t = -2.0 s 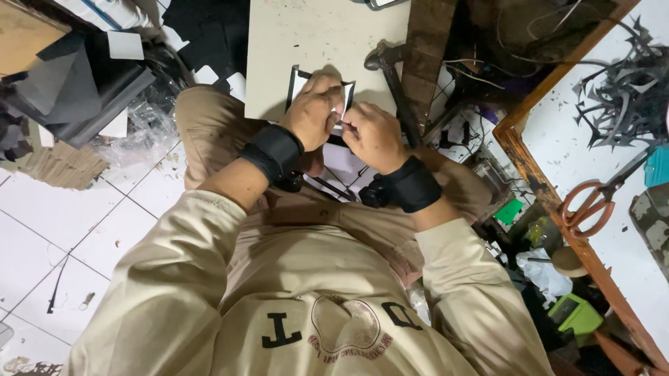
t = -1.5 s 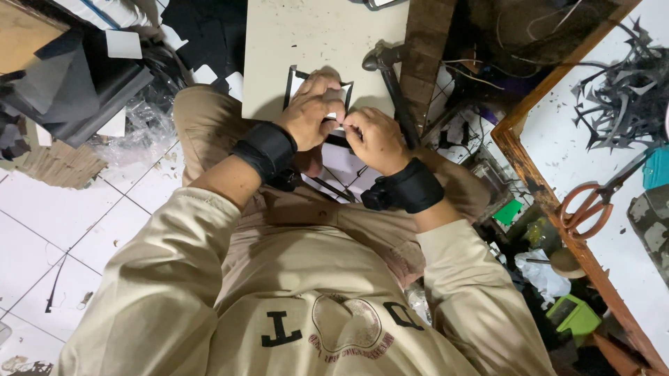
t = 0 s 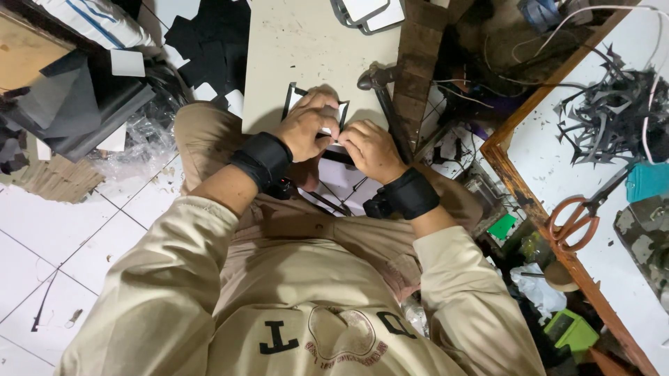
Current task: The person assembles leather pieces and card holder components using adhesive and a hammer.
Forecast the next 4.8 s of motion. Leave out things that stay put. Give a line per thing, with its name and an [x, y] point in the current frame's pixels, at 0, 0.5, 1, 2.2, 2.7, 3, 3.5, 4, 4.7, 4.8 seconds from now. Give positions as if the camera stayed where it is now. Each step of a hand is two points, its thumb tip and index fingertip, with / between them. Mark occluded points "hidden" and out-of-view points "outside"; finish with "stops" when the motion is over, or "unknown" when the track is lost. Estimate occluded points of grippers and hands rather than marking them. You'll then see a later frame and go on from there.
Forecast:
white card with folded black leather edges: [314, 118] [314, 117] [325, 111] stops
left hand: [327, 143]/[333, 138] [329, 142]/[331, 136] [327, 139]/[332, 122] [329, 138]/[335, 119] stops

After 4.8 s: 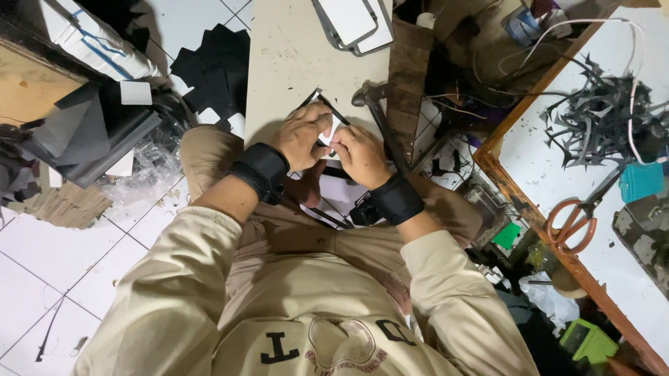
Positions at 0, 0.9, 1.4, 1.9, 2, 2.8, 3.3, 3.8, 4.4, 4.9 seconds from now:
right hand: [333, 143]/[337, 142] [333, 142]/[337, 140] [356, 134]/[362, 128] [382, 129]/[388, 112] [383, 131]/[389, 113] [381, 134]/[387, 122] [379, 134]/[388, 121] [380, 134]/[389, 122] [378, 139]/[388, 123] [377, 141]/[387, 126]

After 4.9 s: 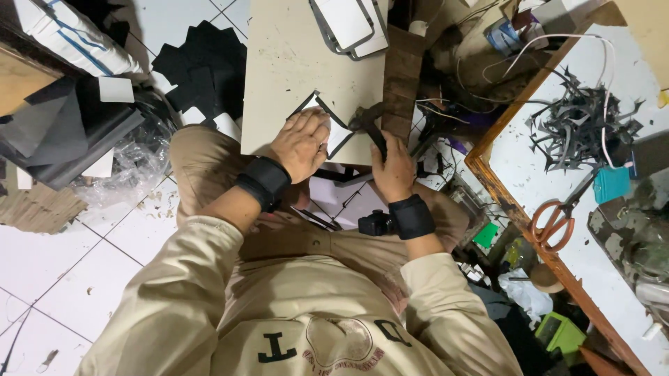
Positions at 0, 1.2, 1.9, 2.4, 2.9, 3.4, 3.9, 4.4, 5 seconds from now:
left hand: [323, 149]/[324, 134] [320, 144]/[326, 121] [329, 167]/[328, 134] [326, 169]/[331, 136] [319, 158]/[324, 141] [317, 166]/[318, 153] [314, 169]/[314, 158] [311, 167]/[312, 163] [312, 168]/[313, 167]
right hand: [374, 145]/[383, 131] [375, 144]/[382, 132] [374, 139]/[380, 126] [349, 160]/[348, 143] [329, 170]/[325, 165] [326, 170]/[328, 167] stops

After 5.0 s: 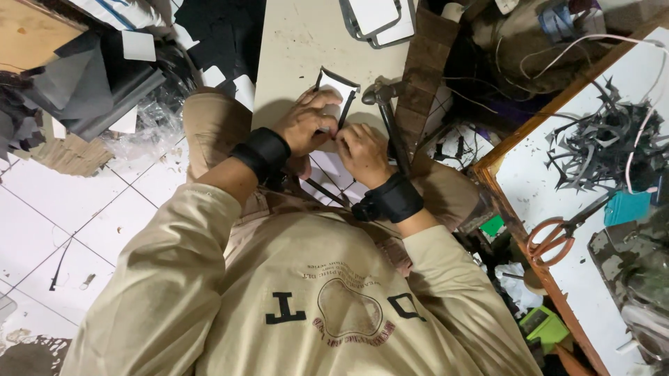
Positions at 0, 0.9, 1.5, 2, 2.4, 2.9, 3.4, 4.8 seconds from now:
left hand: [326, 137]/[327, 136] [327, 135]/[329, 132] [328, 137]/[330, 136] [326, 138]/[328, 132] [329, 137]/[332, 111] [324, 131]/[330, 83] stops

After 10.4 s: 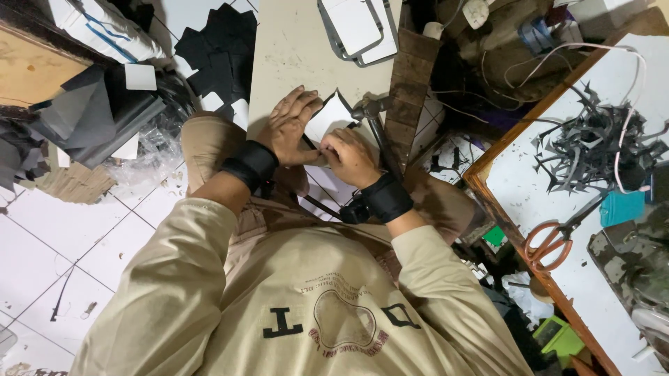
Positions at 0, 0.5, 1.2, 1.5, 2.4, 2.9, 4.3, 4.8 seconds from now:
white card with folded black leather edges: [330, 122] [333, 118] [331, 121] [330, 121] [337, 117] [334, 116] [347, 157] [353, 159]
dark metal hammer: [379, 137] [379, 137] [379, 137] [379, 137] [388, 127] [357, 157] [401, 144] [403, 159]
left hand: [321, 157]/[316, 101] [323, 152]/[318, 99] [318, 156]/[319, 101] [319, 153]/[319, 100] [323, 138]/[325, 95] [319, 128]/[324, 96] [316, 170]/[319, 166] [339, 170]/[344, 159]
right hand: [327, 151]/[325, 147] [326, 145]/[326, 143] [332, 149]/[330, 144] [327, 143]/[330, 142] [387, 139]/[394, 126] [359, 170]/[364, 146] [401, 156]/[406, 136] [399, 167]/[415, 146]

